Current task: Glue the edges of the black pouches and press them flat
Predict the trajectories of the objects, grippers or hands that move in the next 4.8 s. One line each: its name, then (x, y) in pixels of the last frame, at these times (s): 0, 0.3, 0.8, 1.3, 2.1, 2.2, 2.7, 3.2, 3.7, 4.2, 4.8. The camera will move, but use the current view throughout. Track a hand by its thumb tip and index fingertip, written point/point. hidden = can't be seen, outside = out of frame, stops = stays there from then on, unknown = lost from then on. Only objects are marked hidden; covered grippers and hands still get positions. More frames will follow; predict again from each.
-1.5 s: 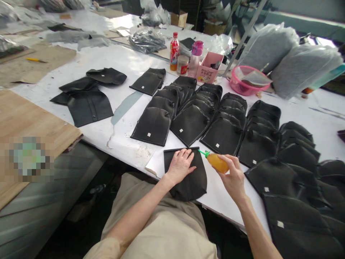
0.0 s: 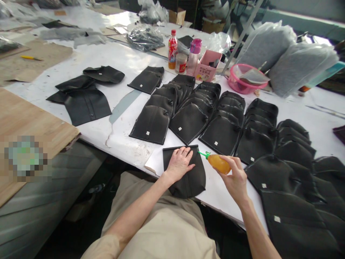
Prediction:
amber glue bottle with green nozzle: (219, 163) (217, 159) (220, 165) (223, 173) (228, 189) (228, 189) (230, 194) (233, 202) (236, 209) (235, 202) (238, 204)
right hand: (216, 165)/(218, 157) (214, 160)/(217, 152) (217, 167)/(220, 159) (221, 175)/(223, 166) (226, 190)/(229, 180) (226, 191)/(230, 181) (227, 196)/(232, 186) (230, 205)/(234, 194) (234, 212)/(238, 201) (232, 207)/(238, 194) (235, 210)/(239, 197)

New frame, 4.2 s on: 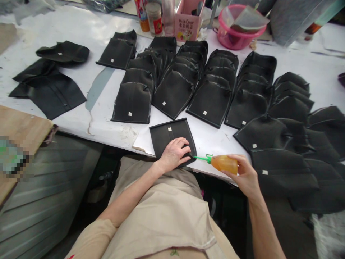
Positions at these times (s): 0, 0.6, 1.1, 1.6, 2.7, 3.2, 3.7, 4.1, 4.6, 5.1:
amber glue bottle with green nozzle: (224, 164) (227, 166) (238, 165) (229, 168) (227, 171) (224, 174) (220, 178) (216, 181) (211, 183) (210, 182)
black pouch with white sticker: (172, 142) (174, 142) (179, 142) stops
left hand: (189, 157)/(189, 153) (189, 157)/(189, 152) (198, 150)/(195, 146) (198, 150)/(195, 146) (200, 147)/(196, 142) (199, 148)/(197, 141) (193, 153)/(198, 141) stops
right hand: (221, 169)/(226, 157) (224, 171)/(228, 159) (233, 169)/(245, 158) (226, 173)/(235, 163) (224, 174)/(232, 166) (221, 178)/(228, 169) (218, 182)/(224, 173) (215, 185)/(221, 176) (210, 187)/(216, 178) (208, 186)/(214, 176)

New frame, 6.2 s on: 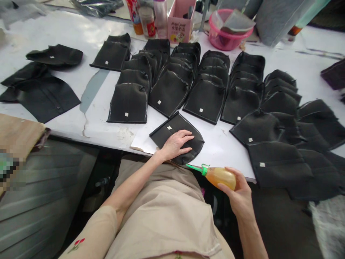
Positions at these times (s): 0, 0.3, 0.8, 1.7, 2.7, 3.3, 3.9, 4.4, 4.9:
amber glue bottle with green nozzle: (220, 178) (240, 173) (250, 174) (228, 180) (222, 184) (213, 183) (209, 182) (202, 179) (192, 175)
black pouch with white sticker: (178, 139) (179, 138) (185, 139) stops
left hand: (191, 148)/(194, 139) (181, 159)/(185, 147) (196, 155)/(194, 145) (198, 154)/(196, 144) (198, 154)/(196, 143) (197, 153)/(196, 143) (169, 140)/(168, 135) stops
right hand: (217, 181)/(226, 169) (241, 174)/(242, 164) (247, 175)/(257, 167) (226, 183)/(233, 175) (220, 186)/(228, 179) (209, 187)/(219, 179) (206, 187)/(216, 178) (199, 184)/(207, 175) (191, 180)/(196, 169)

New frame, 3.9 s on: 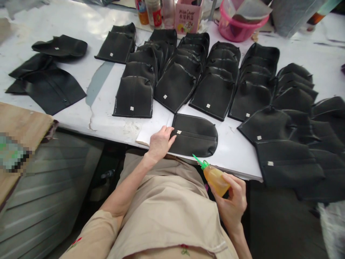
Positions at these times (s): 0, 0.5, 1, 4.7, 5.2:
amber glue bottle with green nozzle: (216, 179) (208, 176) (198, 171) hidden hidden
black pouch with white sticker: (193, 135) (193, 136) (192, 135) (105, 53) (105, 53)
black pouch with white sticker: (55, 90) (55, 90) (55, 90) hidden outside
right hand: (211, 184)/(223, 176) (205, 181)/(214, 172) (197, 176)/(202, 166) unknown

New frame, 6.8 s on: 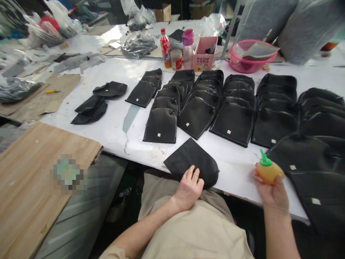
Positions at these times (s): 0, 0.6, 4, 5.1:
amber glue bottle with green nozzle: (269, 171) (268, 170) (266, 169) (233, 147)
black pouch with white sticker: (192, 163) (194, 166) (203, 164) (201, 164)
left hand: (199, 181)/(199, 183) (182, 167)/(184, 167) (193, 146)/(191, 144) (204, 155)/(202, 145)
right hand: (276, 173)/(269, 165) (273, 173)/(268, 164) (272, 163)/(268, 161) (229, 150)/(238, 139)

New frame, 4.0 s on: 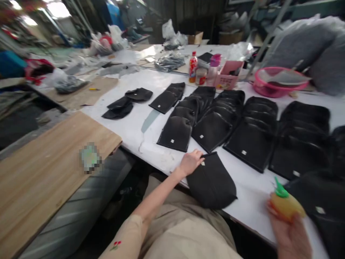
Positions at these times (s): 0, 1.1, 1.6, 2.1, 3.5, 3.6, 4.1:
amber glue bottle with green nozzle: (286, 204) (248, 170) (242, 167) (242, 166) (248, 177) (250, 179) (257, 189)
left hand: (204, 159)/(203, 157) (214, 171)/(214, 160) (215, 171)/(216, 162) stops
right hand: (294, 200)/(289, 197) (243, 172)/(254, 162) (238, 169)/(245, 160) (238, 168)/(244, 159) (245, 178)/(252, 169) (246, 180)/(253, 171) (252, 191)/(260, 180)

